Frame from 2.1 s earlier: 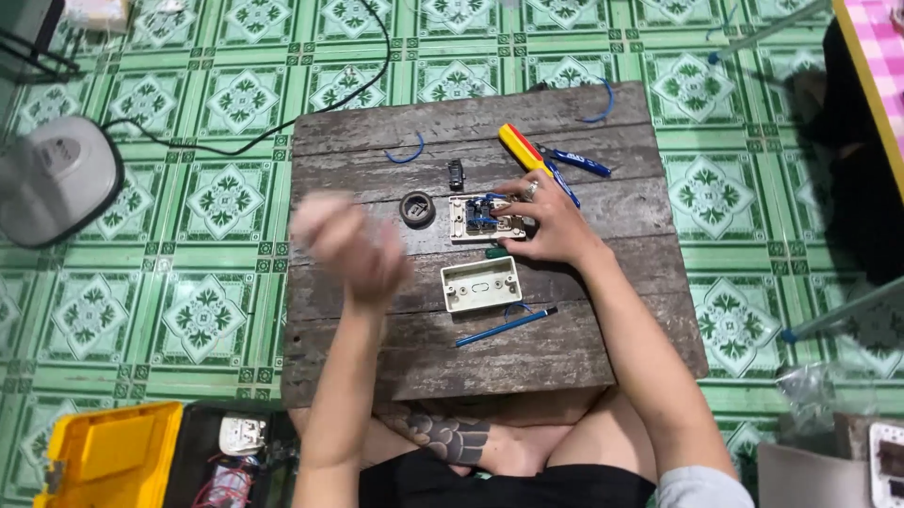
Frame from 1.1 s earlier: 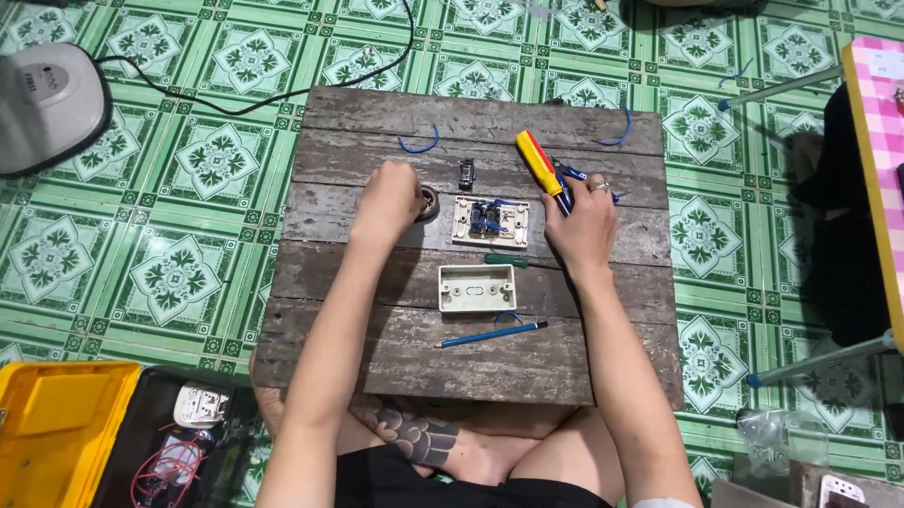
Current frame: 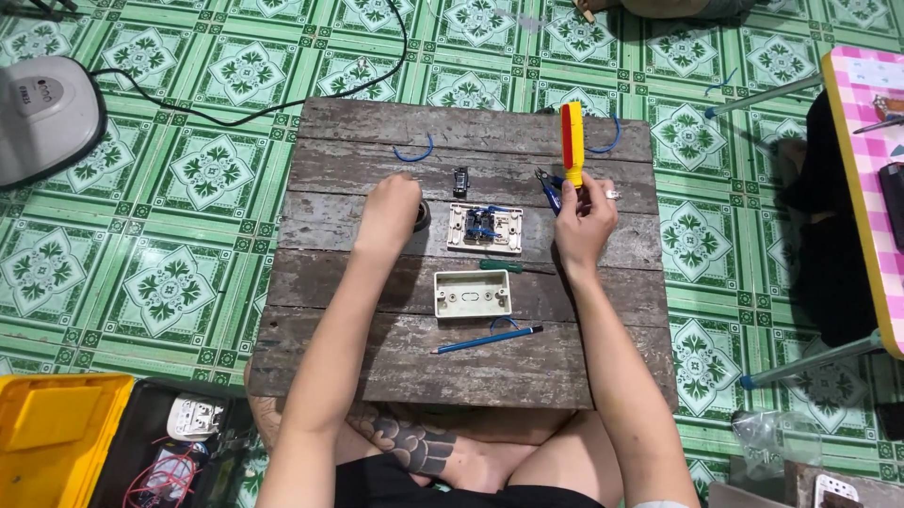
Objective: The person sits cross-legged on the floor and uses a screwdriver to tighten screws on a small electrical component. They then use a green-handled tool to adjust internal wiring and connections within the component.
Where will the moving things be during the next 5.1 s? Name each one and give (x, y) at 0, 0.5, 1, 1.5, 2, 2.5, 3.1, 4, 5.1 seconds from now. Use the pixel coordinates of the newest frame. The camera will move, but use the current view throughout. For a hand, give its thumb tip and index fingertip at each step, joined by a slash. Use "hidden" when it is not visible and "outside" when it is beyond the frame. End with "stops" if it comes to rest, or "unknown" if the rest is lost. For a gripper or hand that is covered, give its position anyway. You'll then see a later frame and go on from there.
yellow and red screwdriver: (573, 162) (574, 162) (599, 164) (592, 185) (588, 181) (588, 187) (581, 174) (552, 184) (537, 187)
left hand: (407, 200)/(406, 200) (406, 201)/(408, 198) (470, 203)/(473, 197) (494, 213)/(496, 210) (492, 210)/(497, 209) (491, 210)/(493, 204) (481, 239)/(497, 187) (485, 242)/(494, 191) (485, 248)/(494, 196)
right hand: (569, 182)/(575, 172) (569, 180)/(574, 171) (588, 182)/(582, 167) (575, 194)/(578, 175) (568, 192)/(574, 174) (550, 196)/(562, 181) (549, 190)/(561, 163) (519, 206)/(530, 177) (503, 225)/(511, 204)

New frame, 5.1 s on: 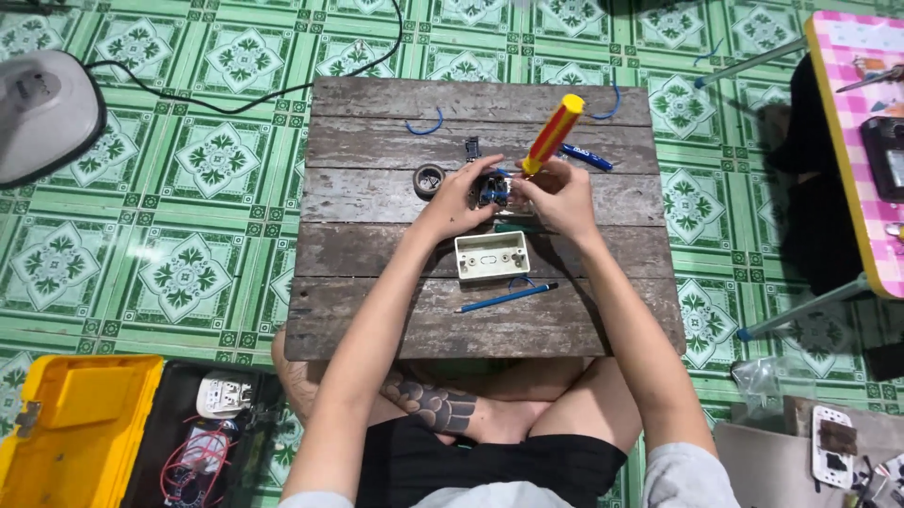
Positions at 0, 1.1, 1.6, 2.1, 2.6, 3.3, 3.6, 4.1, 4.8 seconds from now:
yellow and red screwdriver: (545, 145) (535, 164) (574, 181) (583, 218) (583, 218) (583, 218) (567, 216) (606, 152) (580, 160)
white switch plate with blue wires: (501, 193) (497, 196) (501, 197) (507, 197) (507, 197) (507, 197) (507, 197) (513, 204) (521, 192)
left hand: (495, 211)/(503, 159) (492, 212)/(500, 159) (474, 205)/(495, 157) (445, 191)/(441, 181) (391, 210)/(384, 219) (374, 197)/(369, 245) (485, 187)/(492, 173) (510, 222)/(528, 174) (521, 209)/(542, 163)
right hand: (513, 185)/(520, 164) (506, 191)/(520, 181) (567, 221)/(576, 220) (645, 208)/(675, 172) (645, 207)/(663, 181) (654, 216)/(657, 196) (574, 224)/(585, 189) (604, 157)/(602, 147) (557, 175)/(581, 144)

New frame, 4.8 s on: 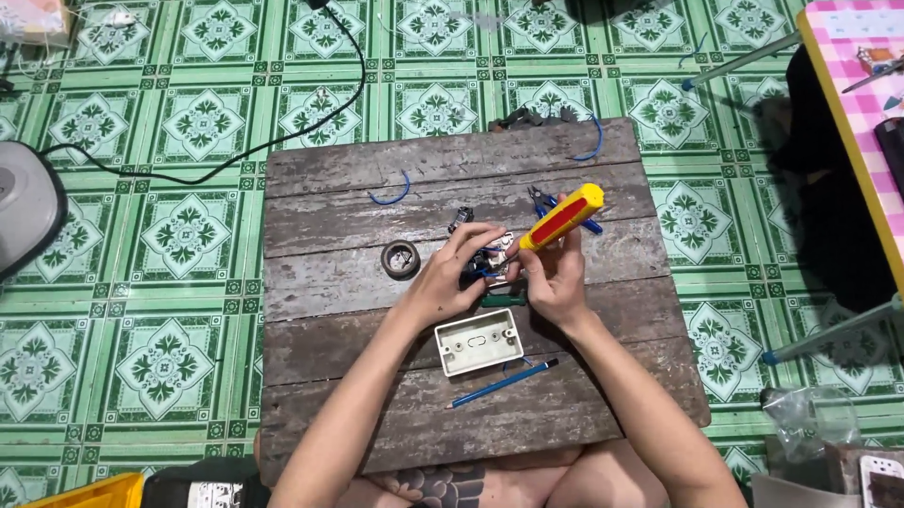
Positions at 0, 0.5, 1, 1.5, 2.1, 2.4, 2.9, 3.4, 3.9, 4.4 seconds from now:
yellow and red screwdriver: (548, 229) (518, 230) (516, 238) (511, 240) (521, 236) (528, 243) (527, 236) (519, 230) (517, 234) (533, 233)
left hand: (490, 280)/(506, 232) (485, 274)/(498, 229) (485, 275)/(497, 230) (484, 274)/(468, 244) (486, 275)/(486, 264) stops
right hand: (524, 248)/(546, 210) (493, 254)/(494, 230) (489, 261)/(498, 240) (491, 267)/(497, 262) (492, 265)/(495, 255) (494, 263)/(496, 254) (495, 259)/(499, 253) (494, 255)/(493, 253) (494, 258)/(495, 255) (499, 254)/(501, 245)

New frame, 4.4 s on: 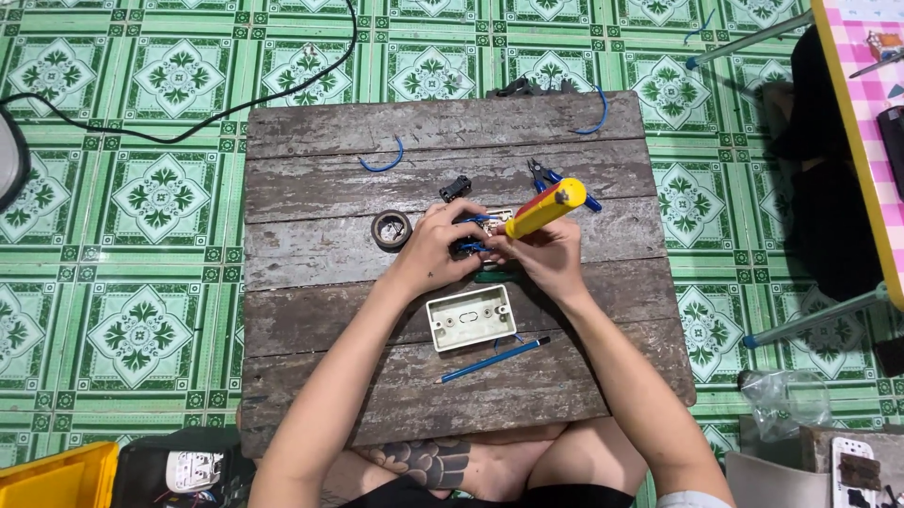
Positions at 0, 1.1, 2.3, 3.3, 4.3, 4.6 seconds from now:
yellow and red screwdriver: (535, 216) (524, 199) (507, 220) (530, 221) (611, 192) (605, 190)
left hand: (483, 258)/(482, 246) (483, 259)/(476, 247) (487, 271)/(479, 249) (487, 267)/(481, 247) (395, 218)/(396, 217) (432, 205)/(433, 194)
right hand: (498, 236)/(501, 226) (496, 235)/(494, 226) (517, 218)/(507, 185) (512, 229)/(536, 198) (617, 179)/(612, 167) (610, 178)/(596, 165)

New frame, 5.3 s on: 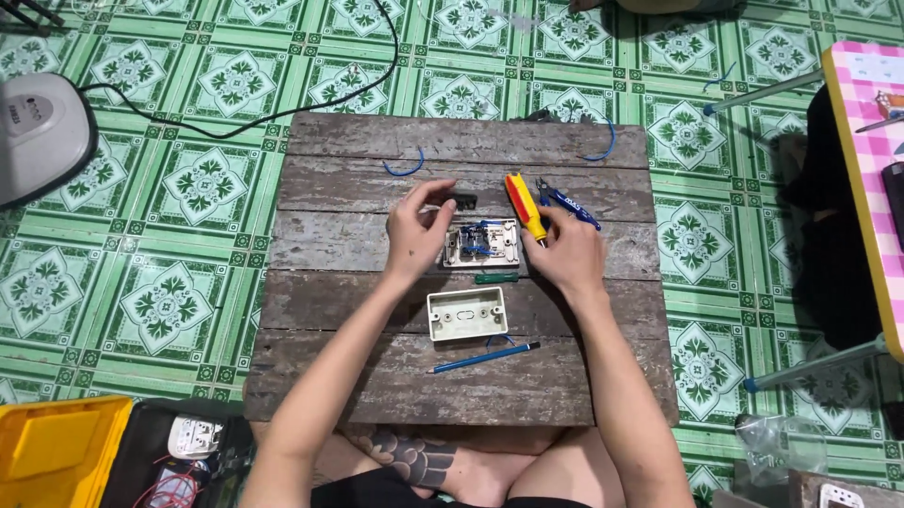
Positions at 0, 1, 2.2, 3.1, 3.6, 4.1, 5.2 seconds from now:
white switch plate with blue wires: (482, 243) (478, 243) (470, 210) (486, 214) (485, 219) (478, 220) (470, 222)
small black switch module: (462, 202) (540, 206) (534, 202) (513, 211) (509, 215) (501, 216) (533, 235)
left hand: (451, 202)/(457, 181) (480, 272)/(479, 221) (467, 226)/(432, 177) (474, 241)/(471, 203) (472, 242)/(478, 209) (477, 245)/(477, 199) (467, 228)/(455, 188)
right hand: (529, 236)/(539, 212) (545, 215)/(553, 184) (552, 208)/(549, 201) (507, 225)/(524, 207) (495, 229)/(513, 213) (495, 229)/(512, 211) (521, 239)/(533, 239)

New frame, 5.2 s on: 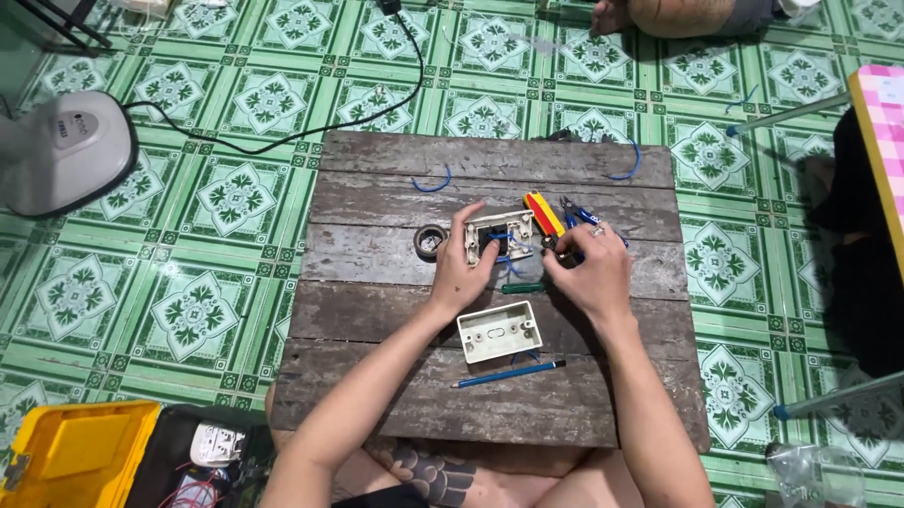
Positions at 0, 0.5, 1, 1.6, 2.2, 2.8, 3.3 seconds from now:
yellow and red screwdriver: (552, 226) (552, 226) (552, 226) (552, 226) (580, 207) (601, 197) (604, 196)
white switch plate with blue wires: (499, 237) (510, 246) (515, 252) (501, 252) stops
left hand: (497, 243)/(485, 204) (514, 278)/(509, 219) (502, 267)/(514, 216) (429, 218)/(432, 208) (417, 236)/(420, 238) (419, 239)/(420, 236) (500, 236)/(503, 234)
right hand: (550, 254)/(562, 255) (547, 262)/(560, 262) (549, 257)/(562, 254) (562, 246)/(564, 235) (584, 230)/(592, 216) (602, 223)/(610, 207) (600, 222)/(606, 206)

